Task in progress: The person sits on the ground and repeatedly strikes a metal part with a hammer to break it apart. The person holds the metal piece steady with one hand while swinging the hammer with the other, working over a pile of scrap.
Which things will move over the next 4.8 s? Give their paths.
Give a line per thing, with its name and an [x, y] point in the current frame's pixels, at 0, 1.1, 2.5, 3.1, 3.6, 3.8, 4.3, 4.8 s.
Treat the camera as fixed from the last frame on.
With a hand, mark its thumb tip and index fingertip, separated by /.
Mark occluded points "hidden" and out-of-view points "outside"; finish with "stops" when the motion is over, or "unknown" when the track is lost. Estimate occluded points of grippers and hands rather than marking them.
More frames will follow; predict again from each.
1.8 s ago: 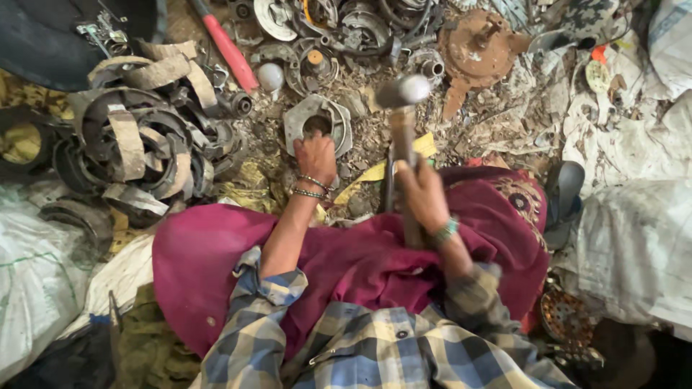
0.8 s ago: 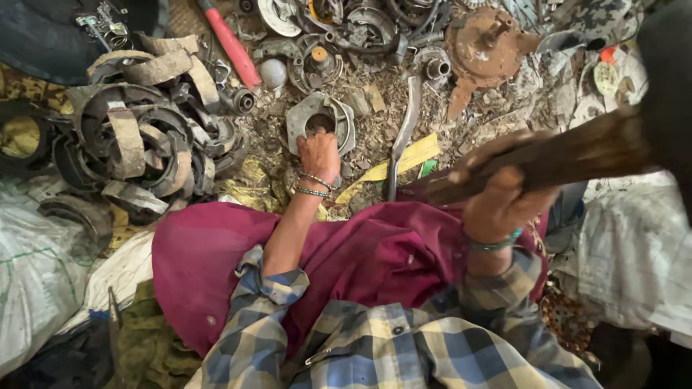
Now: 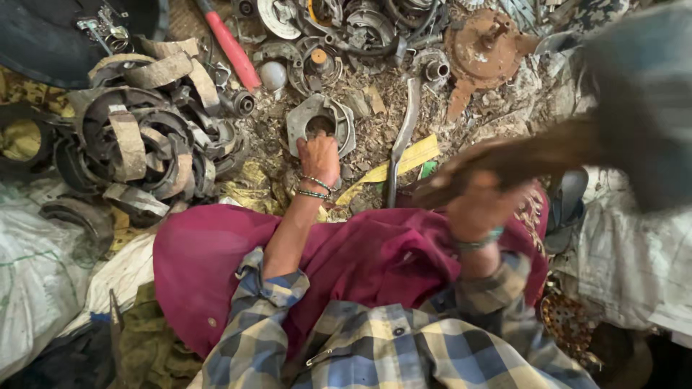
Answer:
wooden-handled hammer: [562, 149] [390, 137] [386, 157] [456, 160] [571, 124] [542, 165] [446, 128] [373, 155]
curved metal brake shoe: [344, 124] [340, 116] [342, 126] [341, 116] [339, 113] [340, 113] [335, 115] [339, 109]
right hand: [464, 175]/[464, 160] [392, 175]/[397, 170] [384, 179]/[394, 177] [419, 178]/[427, 167] [499, 177]/[498, 150] [457, 169]/[469, 155] [434, 170]/[432, 162] [377, 185]/[389, 180]

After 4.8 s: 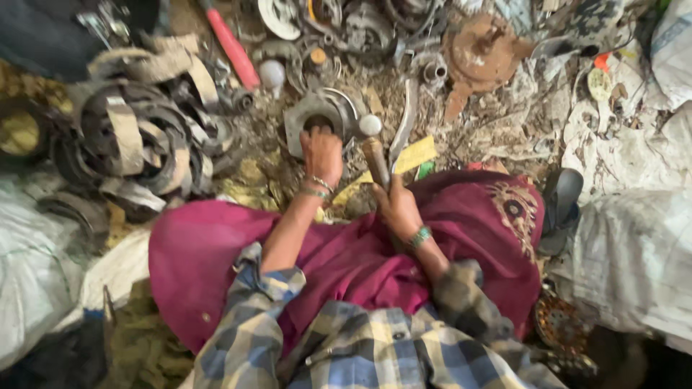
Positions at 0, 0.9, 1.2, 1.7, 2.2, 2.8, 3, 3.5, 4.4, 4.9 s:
wooden-handled hammer: [374, 155] [392, 151] [554, 160] [390, 163] [392, 162] [393, 161] [392, 162] [451, 137] [514, 114] [412, 122]
curved metal brake shoe: [342, 108] [340, 114] [340, 110] [337, 109] [336, 109] [343, 110] [342, 112] [343, 120] stops
left hand: [335, 149]/[335, 148] [334, 147]/[334, 148] [331, 143]/[334, 145] [332, 145]/[334, 145] [347, 125]/[341, 116] [352, 138]/[336, 122] [344, 144]/[331, 123] [328, 149]/[327, 148] stops
right hand: [377, 184]/[389, 180] [392, 180]/[398, 178] [481, 187]/[467, 164] [391, 179]/[393, 182] [390, 179]/[389, 182] [391, 179]/[390, 181] [387, 183]/[388, 181] [429, 174]/[429, 160] [449, 155]/[449, 141] [411, 162]/[410, 155]

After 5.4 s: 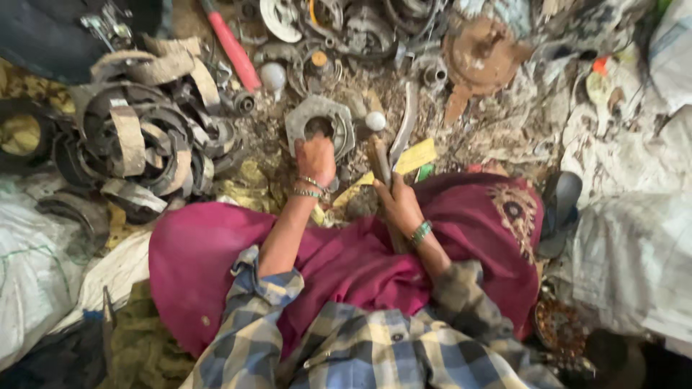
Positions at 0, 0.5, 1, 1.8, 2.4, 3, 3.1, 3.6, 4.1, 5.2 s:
wooden-handled hammer: [377, 155] [515, 134] [450, 114] [530, 121] [401, 133] [379, 147] [395, 129] [423, 148] [548, 111] [394, 148]
curved metal brake shoe: [342, 129] [340, 121] [337, 120] [340, 120] [338, 118] [335, 126] [335, 114] stops
left hand: [326, 145]/[327, 148] [326, 144]/[327, 148] [334, 151]/[327, 144] [334, 147]/[329, 146] [338, 149]/[328, 143] [331, 149]/[328, 147] [330, 150]/[326, 147] [328, 148]/[329, 146] [331, 149]/[330, 145] [339, 150]/[331, 144]
right hand: [377, 173]/[385, 169] [440, 166]/[443, 154] [439, 156]/[434, 149] [474, 173]/[469, 150] [402, 166]/[405, 160] [375, 167]/[385, 163] [392, 165]/[396, 163] [400, 166]/[407, 156] [488, 170]/[473, 148] [394, 170]/[402, 163]

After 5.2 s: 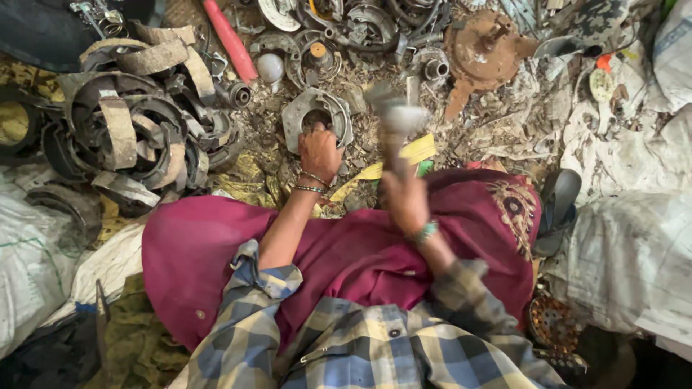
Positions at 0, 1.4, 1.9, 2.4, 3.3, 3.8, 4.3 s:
wooden-handled hammer: [394, 149] [544, 149] [457, 122] [377, 154] [391, 142] [421, 139] [496, 113]
curved metal brake shoe: [338, 115] [338, 110] [337, 111] [335, 114] [318, 111] [343, 121] [341, 119]
left hand: [339, 150]/[331, 144] [341, 146]/[333, 137] [327, 143]/[331, 128] [328, 145]/[328, 143] [317, 142]/[318, 146] [326, 150]/[328, 151] [322, 150]/[326, 152]
right hand: [393, 171]/[401, 164] [460, 184]/[462, 164] [442, 165]/[436, 156] [377, 176]/[387, 172] [394, 174]/[398, 169] [403, 165]/[408, 162] [453, 154]/[457, 138]

